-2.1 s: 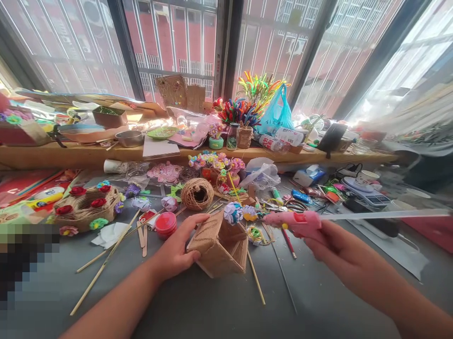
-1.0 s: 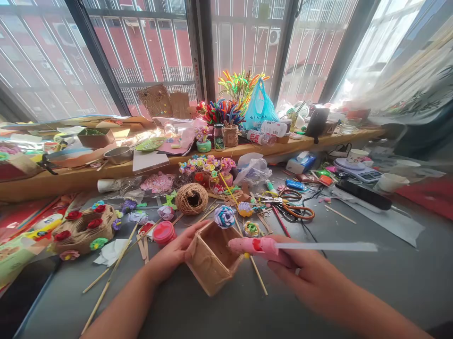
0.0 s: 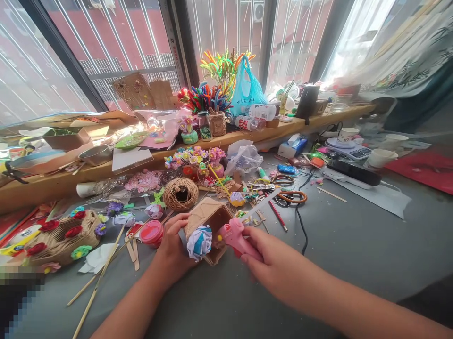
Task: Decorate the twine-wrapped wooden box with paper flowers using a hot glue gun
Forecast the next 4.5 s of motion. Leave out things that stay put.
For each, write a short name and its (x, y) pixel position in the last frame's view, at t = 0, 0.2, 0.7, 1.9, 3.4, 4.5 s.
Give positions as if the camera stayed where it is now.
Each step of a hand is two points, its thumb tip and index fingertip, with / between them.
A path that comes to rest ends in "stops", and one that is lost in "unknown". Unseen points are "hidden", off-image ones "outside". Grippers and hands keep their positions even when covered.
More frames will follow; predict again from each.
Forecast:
twine-wrapped box with blue and white paper flower: (209, 231) (203, 227) (200, 224) (197, 222) (195, 221) (193, 217)
pink hot glue gun: (235, 236) (229, 234) (220, 230) (211, 222) (222, 226) (231, 228)
left hand: (203, 245)/(189, 224) (199, 241)/(182, 224) (196, 235)/(179, 226) (194, 234)/(174, 226) (189, 232)/(174, 223) (194, 234)/(170, 223)
right hand: (244, 260)/(234, 249) (232, 255)/(222, 239) (223, 247)/(218, 245) (219, 254)/(212, 234) (238, 258)/(222, 239) (245, 255)/(237, 249)

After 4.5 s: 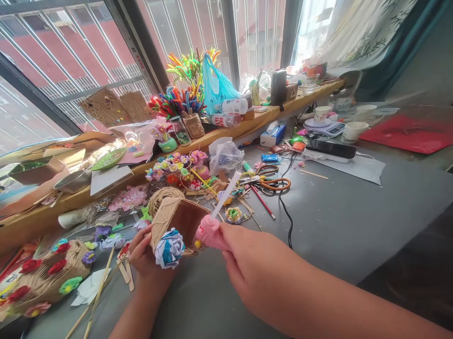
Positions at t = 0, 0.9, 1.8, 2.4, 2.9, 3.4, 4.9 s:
twine-wrapped box with blue and white paper flower: (179, 227) (180, 227) (174, 228) (173, 231) (172, 234) (187, 238) (186, 305)
pink hot glue gun: (210, 233) (210, 235) (225, 220) (240, 218) (228, 217) (233, 211) (216, 294)
right hand: (226, 257)/(218, 252) (223, 256)/(213, 248) (236, 242)/(222, 230) (243, 237)/(226, 215) (233, 238)/(219, 218) (236, 229)/(225, 215) (237, 275)/(225, 286)

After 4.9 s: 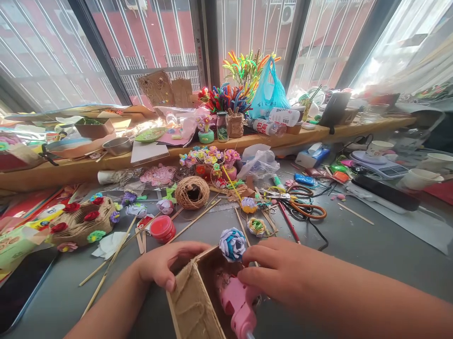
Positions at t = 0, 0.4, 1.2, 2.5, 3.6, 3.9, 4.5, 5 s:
pink hot glue gun: (238, 301) (234, 299) (230, 304) stops
left hand: (172, 295)/(221, 259) (167, 310)/(222, 257) (167, 310)/(222, 259) (168, 313)/(223, 259) (173, 304)/(223, 261) (171, 307)/(224, 260) (172, 305)/(224, 261) (174, 303)/(224, 262)
right hand: (264, 290)/(249, 297) (260, 292)/(247, 289) (247, 303)/(244, 292) (248, 305)/(245, 295) (247, 304)/(244, 297) (247, 303)/(242, 295) (253, 302)/(246, 296) (251, 302)/(251, 303)

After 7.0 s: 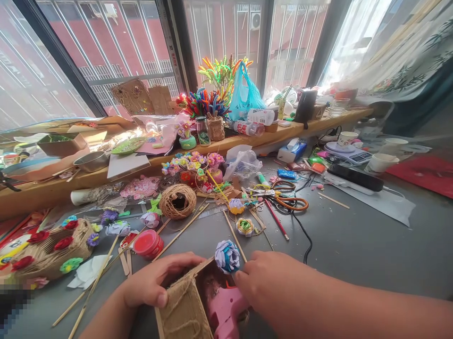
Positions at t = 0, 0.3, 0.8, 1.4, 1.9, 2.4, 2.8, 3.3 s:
twine-wrapped box with blue and white paper flower: (197, 305) (197, 306) (197, 304) (198, 301) (198, 296) (213, 255) (213, 236) (210, 233)
pink hot glue gun: (224, 307) (228, 307) (234, 304) (235, 303) (240, 290) (272, 234) (292, 200) (319, 210)
left hand: (158, 316)/(211, 268) (160, 313)/(210, 267) (160, 306)/(208, 265) (163, 298)/(207, 262) (159, 300)/(205, 254) (195, 294)/(196, 231) (202, 270)/(193, 226) (204, 264)/(188, 223)
right hand: (271, 320)/(261, 316) (266, 319)/(262, 314) (270, 301)/(265, 306) (275, 306)/(268, 313) (270, 291)/(256, 292) unknown

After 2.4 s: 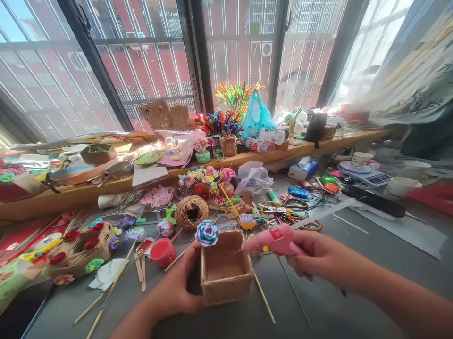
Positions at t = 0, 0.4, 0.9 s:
twine-wrapped box with blue and white paper flower: (225, 267) (225, 249) (222, 246)
pink hot glue gun: (286, 251) (306, 219) (335, 231)
left hand: (208, 306)/(209, 242) (214, 282)/(206, 236) (216, 276)/(201, 233)

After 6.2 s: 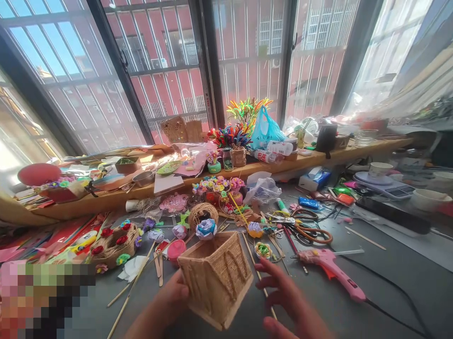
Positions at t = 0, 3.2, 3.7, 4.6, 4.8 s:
twine-wrapped box with blue and white paper flower: (216, 278) (219, 285) (219, 285) (225, 266) (225, 266)
right hand: (268, 316)/(261, 267) (247, 257)/(242, 259) (249, 259)/(242, 263) (234, 232)/(233, 232) (234, 230)/(232, 232)

